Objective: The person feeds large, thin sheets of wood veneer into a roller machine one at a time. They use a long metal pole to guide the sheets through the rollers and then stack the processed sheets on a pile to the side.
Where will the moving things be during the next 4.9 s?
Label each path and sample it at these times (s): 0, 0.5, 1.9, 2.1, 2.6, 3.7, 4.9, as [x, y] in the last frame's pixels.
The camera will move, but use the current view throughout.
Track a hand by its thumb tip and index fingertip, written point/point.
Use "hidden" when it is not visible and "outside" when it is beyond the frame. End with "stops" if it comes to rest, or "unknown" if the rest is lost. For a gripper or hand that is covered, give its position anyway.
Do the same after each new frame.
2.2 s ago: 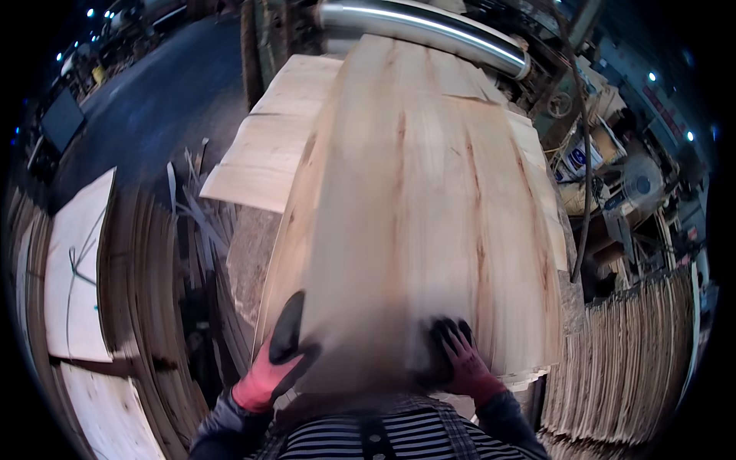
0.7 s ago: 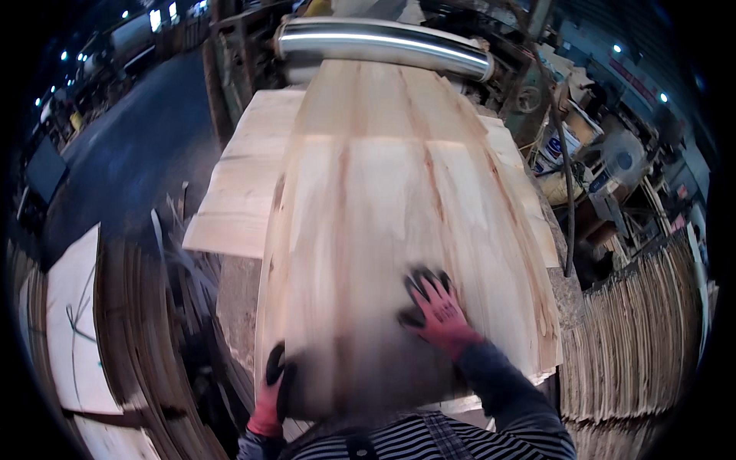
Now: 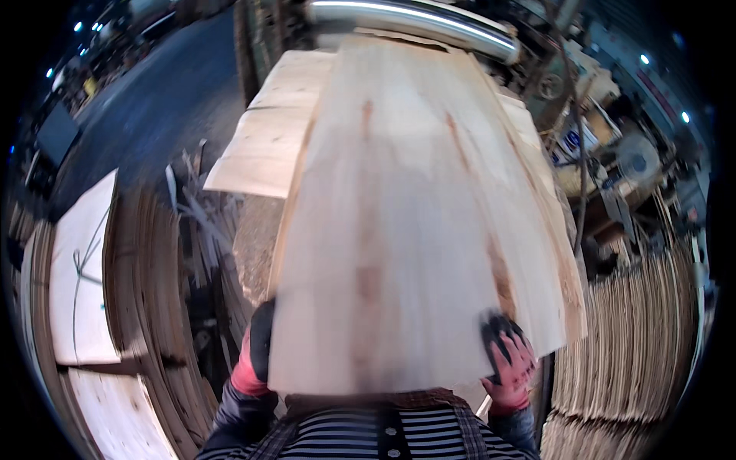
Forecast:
veneer sheet with broad brown streaks: [408, 201] [424, 115] hidden hidden hidden hidden hidden
veneer sheet with dark knots: hidden [407, 275] [435, 169] [424, 114] [413, 72] hidden hidden
veneer sheet with oval knots: hidden hidden hidden [397, 288] [407, 205] [381, 127] [381, 56]
streaky knotted veneer sheet: hidden hidden hidden hidden hidden [376, 319] [410, 199]
left hand: [294, 337]/[292, 301] [282, 322]/[266, 294] [281, 299]/[273, 266] [267, 310]/[245, 286] [272, 313]/[258, 290] [282, 291]/[269, 262] [364, 331]/[353, 274]
right hand: [480, 383]/[490, 344] [432, 214]/[440, 186] [478, 334]/[483, 296] [462, 246]/[467, 209] [410, 205]/[422, 172] [478, 290]/[488, 266] [442, 367]/[455, 330]

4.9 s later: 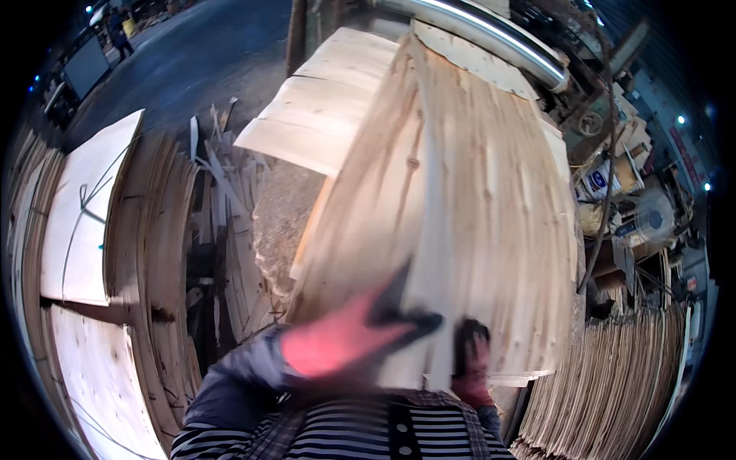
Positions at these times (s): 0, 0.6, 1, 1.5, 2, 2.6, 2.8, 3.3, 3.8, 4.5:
streaky knotted veneer sheet: [483, 207] [485, 120] [490, 86] [505, 37] [505, 37] hidden hidden hidden hidden hidden
veneer sheet with long grain lines: hidden [402, 315] [402, 315] [474, 191] [455, 193] [466, 149] [465, 175] [468, 190] [299, 161] [299, 161]
left hand: [398, 327]/[392, 266] [290, 288]/[288, 263] [303, 295]/[295, 273] [344, 311]/[346, 267] [303, 335]/[307, 291] [309, 305]/[299, 276] [303, 302]/[299, 284] [284, 292]/[279, 266] [448, 384]/[460, 364] [572, 352]/[577, 331]
right hand: [441, 373]/[462, 339] [465, 298]/[473, 266] [463, 173]/[472, 153] [427, 356]/[435, 327] [470, 379]/[479, 361] [458, 300]/[462, 275] [448, 337]/[452, 318] [427, 372]/[447, 345] [493, 410]/[511, 394] [591, 376]/[605, 364]

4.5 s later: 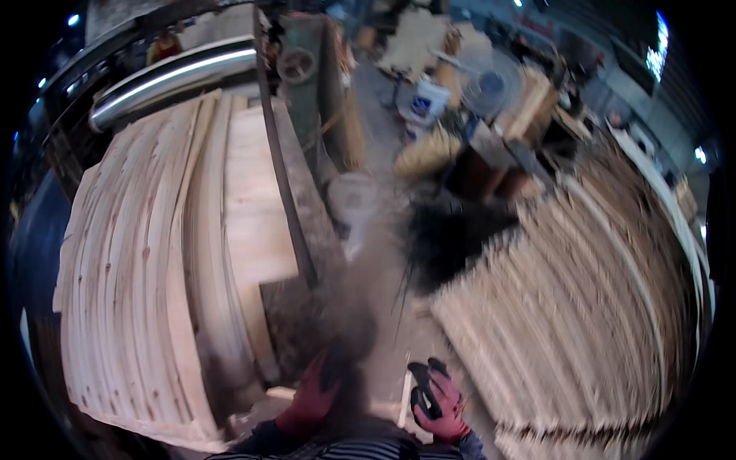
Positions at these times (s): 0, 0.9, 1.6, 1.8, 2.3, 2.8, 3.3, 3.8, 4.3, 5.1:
long metal pole: [276, 149] [294, 81] [236, 59] [220, 66] [211, 59] [216, 72] [215, 71] [213, 61] [215, 58] [215, 67]
left hand: [337, 382]/[323, 348] [365, 277]/[345, 276] [323, 195]/[315, 202] [319, 191]/[310, 198] [300, 189]/[290, 198] [293, 188]/[278, 189] [284, 169]/[269, 166] unknown
right hand: [410, 407]/[422, 382] [302, 81]/[287, 89] [260, 101]/[257, 111] [246, 105]/[243, 114] [234, 81]/[233, 88] [226, 69]/[223, 75] [226, 79]/[222, 83] stops

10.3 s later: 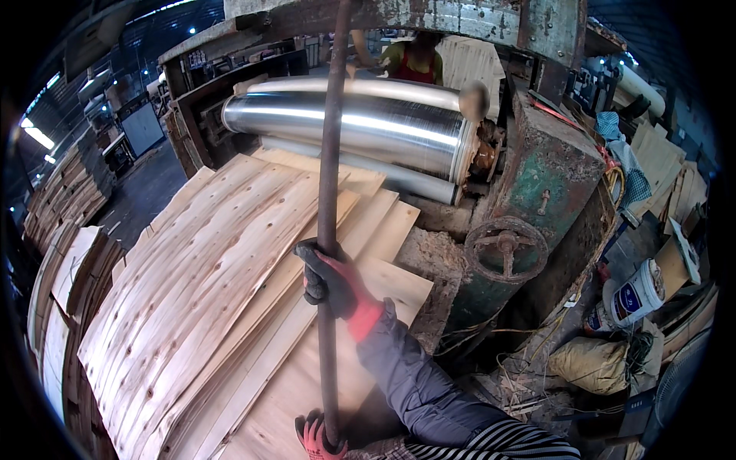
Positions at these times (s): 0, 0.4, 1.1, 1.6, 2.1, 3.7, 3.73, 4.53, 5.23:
long metal pole: [329, 184] [328, 181] [322, 146] [323, 152] [325, 148] [333, 159] [335, 160] [323, 179] [336, 150]
left hand: [344, 433]/[326, 420] [341, 432]/[325, 420] [329, 427]/[314, 418] [330, 427]/[321, 419] [334, 429]/[321, 422] [345, 425]/[330, 418] [345, 425]/[330, 418] [340, 431]/[325, 423] [345, 427]/[327, 414]
right hand: [307, 251]/[302, 251] [305, 252]/[301, 253] [302, 245]/[325, 220] [297, 239]/[323, 217] [296, 241]/[321, 219] [316, 226]/[321, 225] [316, 227]/[321, 225] [302, 244]/[319, 223] [310, 236]/[320, 224]

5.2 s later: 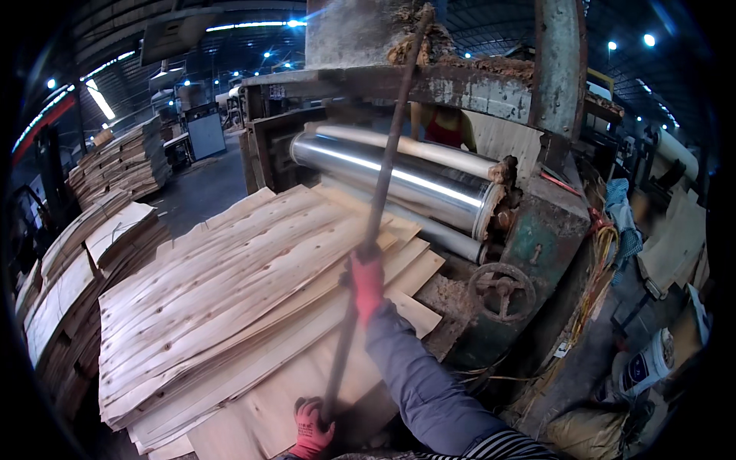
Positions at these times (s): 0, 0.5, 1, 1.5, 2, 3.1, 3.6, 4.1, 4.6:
veneer sheet with long grain lines: [224, 282] [224, 282] [224, 282] [224, 282] [224, 282] [224, 282] [224, 282] [220, 318] [227, 317]
long metal pole: [381, 195] [375, 198] [350, 243] stops
left hand: [334, 424]/[322, 407] [330, 422]/[318, 409] [334, 428]/[304, 402] outside/[256, 435] outside [96, 424]/[88, 408] [94, 347]/[89, 331] [115, 303]/[120, 296] [99, 279]/[107, 278]
right hand: [350, 253]/[360, 247] [343, 256]/[377, 241] [305, 323]/[315, 278] unknown

